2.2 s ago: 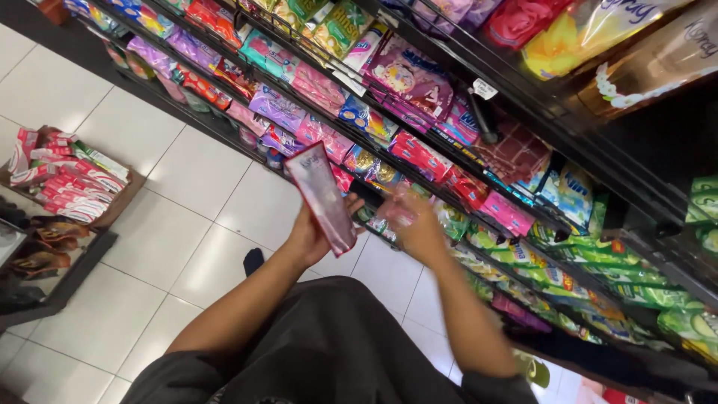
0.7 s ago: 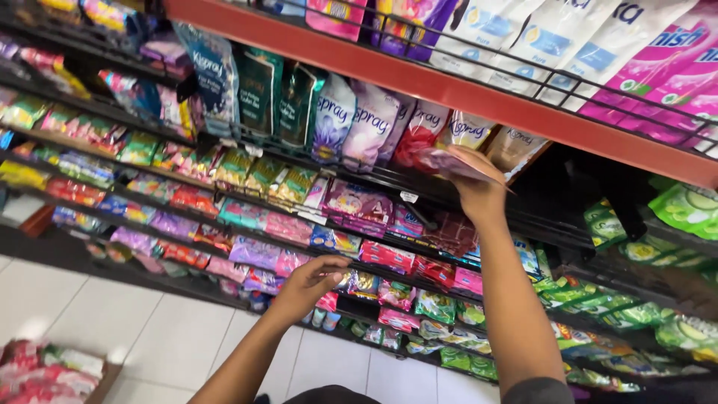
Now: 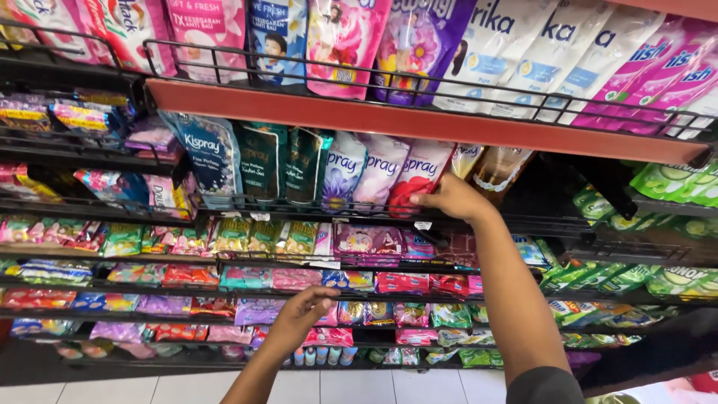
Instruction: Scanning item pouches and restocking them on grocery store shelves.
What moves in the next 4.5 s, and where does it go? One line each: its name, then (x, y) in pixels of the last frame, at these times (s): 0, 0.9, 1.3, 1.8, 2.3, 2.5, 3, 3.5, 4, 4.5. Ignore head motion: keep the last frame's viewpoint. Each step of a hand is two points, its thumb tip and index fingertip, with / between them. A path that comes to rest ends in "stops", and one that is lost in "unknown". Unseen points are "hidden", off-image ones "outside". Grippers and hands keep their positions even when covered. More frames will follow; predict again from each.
left hand: (329, 303)/(336, 295) (316, 308)/(325, 302) (345, 338)/(351, 339) outside outside outside outside outside outside outside
right hand: (414, 200)/(411, 190) (406, 204)/(415, 189) (441, 356)/(437, 351) outside outside outside outside outside outside outside

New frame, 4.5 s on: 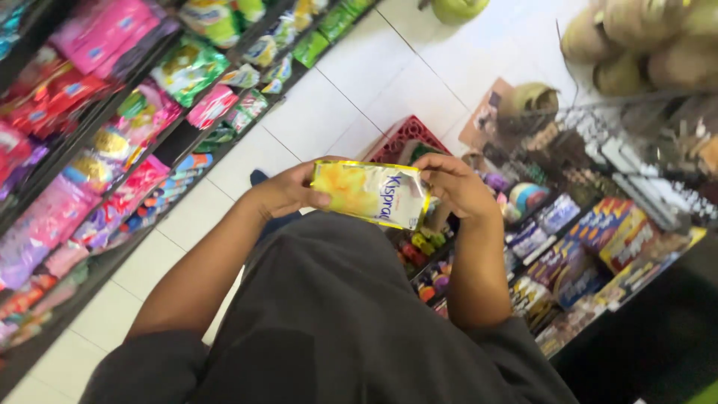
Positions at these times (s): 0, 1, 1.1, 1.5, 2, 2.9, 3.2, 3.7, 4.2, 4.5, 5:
yellow Kispray pouch: (370, 193) (181, 272) (175, 283) (186, 284) (162, 306) (167, 322) (83, 330) (75, 343) (93, 307) (78, 304) (34, 332)
black handheld barcode scanner: outside outside outside outside outside outside outside outside outside outside (96, 274)
left hand: (328, 201)/(350, 164) (146, 326)/(111, 311) (133, 352)/(91, 334) (129, 345)/(117, 332) (111, 372)/(94, 377) (107, 380)/(104, 372) (46, 349)/(86, 320) (37, 395)/(58, 350) (93, 349)/(78, 317) (97, 331)/(55, 315) (71, 337)/(23, 340)
right hand: (425, 177)/(416, 170) (171, 306)/(141, 278) (170, 308)/(140, 284) (183, 307)/(168, 294) (149, 339)/(141, 345) (134, 355)/(126, 347) (41, 370)/(21, 369) (85, 403)/outside outside outside (137, 272)/(141, 258)

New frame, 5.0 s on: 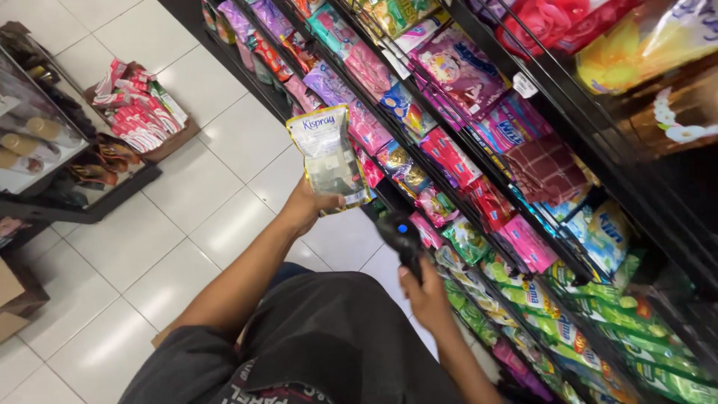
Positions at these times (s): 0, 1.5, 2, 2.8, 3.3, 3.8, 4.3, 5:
yellow Kispray pouch: (330, 158) (326, 167) (328, 165) (347, 140) (335, 131) (387, 153) (525, 223) (625, 121)
black handheld barcode scanner: (402, 240) (337, 162) (302, 129) (477, 144) (526, 101) (511, 82) (511, 82) hidden
left hand: (342, 203)/(336, 161) (300, 138)/(313, 143) (298, 133)/(314, 136) (327, 138)/(343, 125) (320, 133)/(334, 116) (313, 137)/(362, 123) (305, 100)/(390, 102) (446, 103)/(471, 83)
right hand: (401, 269)/(404, 264) (377, 194)/(359, 163) (342, 166)/(330, 147) (484, 196)/(499, 166) (502, 109)/(537, 97) (318, 163)/(367, 133) (509, 139)/(527, 128) (604, 98)/(611, 91)

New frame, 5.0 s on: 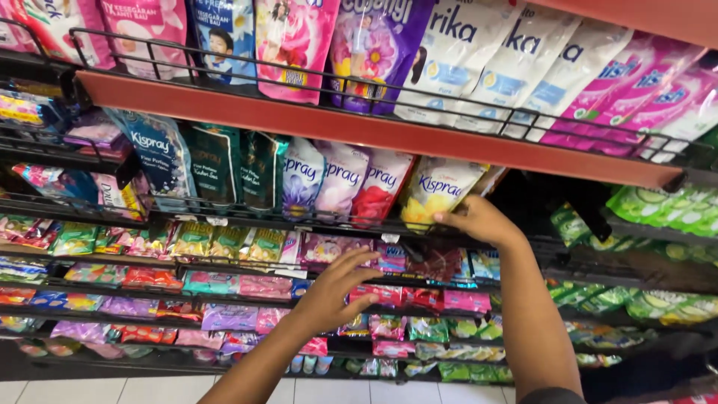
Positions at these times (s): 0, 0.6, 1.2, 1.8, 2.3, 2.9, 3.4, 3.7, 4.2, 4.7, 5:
yellow Kispray pouch: (439, 192) (419, 193) (418, 191) (435, 213) stops
left hand: (377, 300)/(379, 276) (390, 257)/(393, 238) (389, 259)/(388, 244) outside outside outside outside outside outside outside outside
right hand: (438, 218)/(435, 209) (409, 216)/(406, 210) (408, 219)/(413, 206) outside outside outside outside outside outside outside outside

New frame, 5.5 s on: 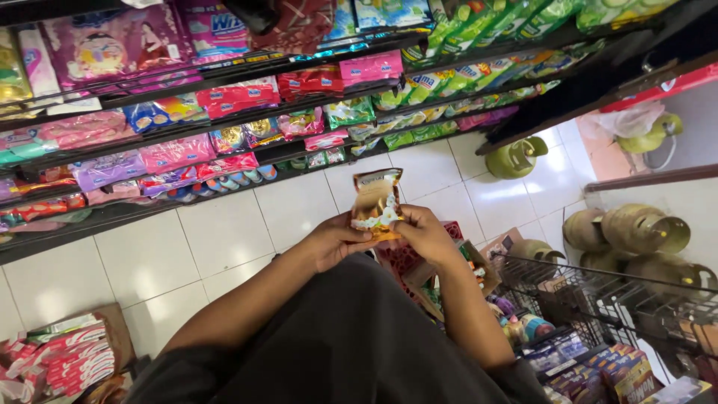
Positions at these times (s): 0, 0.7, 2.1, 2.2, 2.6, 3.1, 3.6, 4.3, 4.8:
gold-brown Kispray pouch: (377, 204) (305, 200) (228, 190) (219, 191) (201, 188) (183, 202) (171, 217) (181, 210) (206, 187)
black handheld barcode scanner: (258, 15) (258, 15) (320, 157) (329, 168) (318, 201) (268, 246) (239, 282) (244, 271) (251, 53)
left hand: (367, 235)/(375, 212) (294, 209)/(308, 205) (245, 205)/(215, 184) (240, 205)/(213, 182) (221, 206)/(191, 184) (187, 228)/(163, 206) (168, 252)/(146, 225) (179, 241)/(159, 215) (139, 222)/(177, 177)
right hand: (389, 224)/(385, 222) (281, 267)/(278, 255) (345, 177)/(320, 162) (350, 196)/(329, 179) (331, 221)/(323, 202) (277, 274)/(273, 253) (244, 313)/(242, 290) (254, 298)/(252, 278) (272, 92)/(255, 40)

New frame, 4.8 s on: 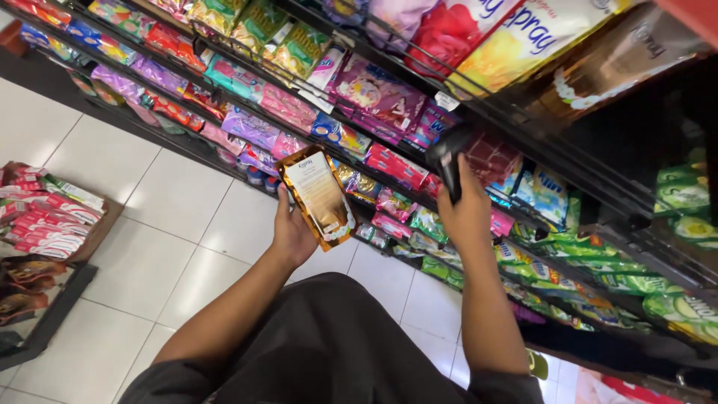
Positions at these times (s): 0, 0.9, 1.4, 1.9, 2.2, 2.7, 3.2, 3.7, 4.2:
gold-brown Kispray pouch: (317, 198) (377, 224) (629, 184) (587, 83) (562, 66) (562, 76) stops
black handheld barcode scanner: (449, 157) (459, 137) stops
left hand: (278, 189)/(324, 181) (380, 239)/(370, 200) (452, 211)/(469, 174) (446, 179)/(453, 164) (450, 176)/(456, 166) (425, 164)/(432, 158) (383, 165)/(390, 164) (392, 199)/(398, 200) (411, 203)/(418, 202)
right hand: (442, 187)/(462, 155) (358, 256)/(374, 235) (610, 170)/(634, 148) (561, 118)/(559, 103) (531, 103)/(535, 85) (535, 109)/(531, 93) (532, 100)/(543, 75) (541, 97)/(550, 79) (528, 115)/(534, 91)

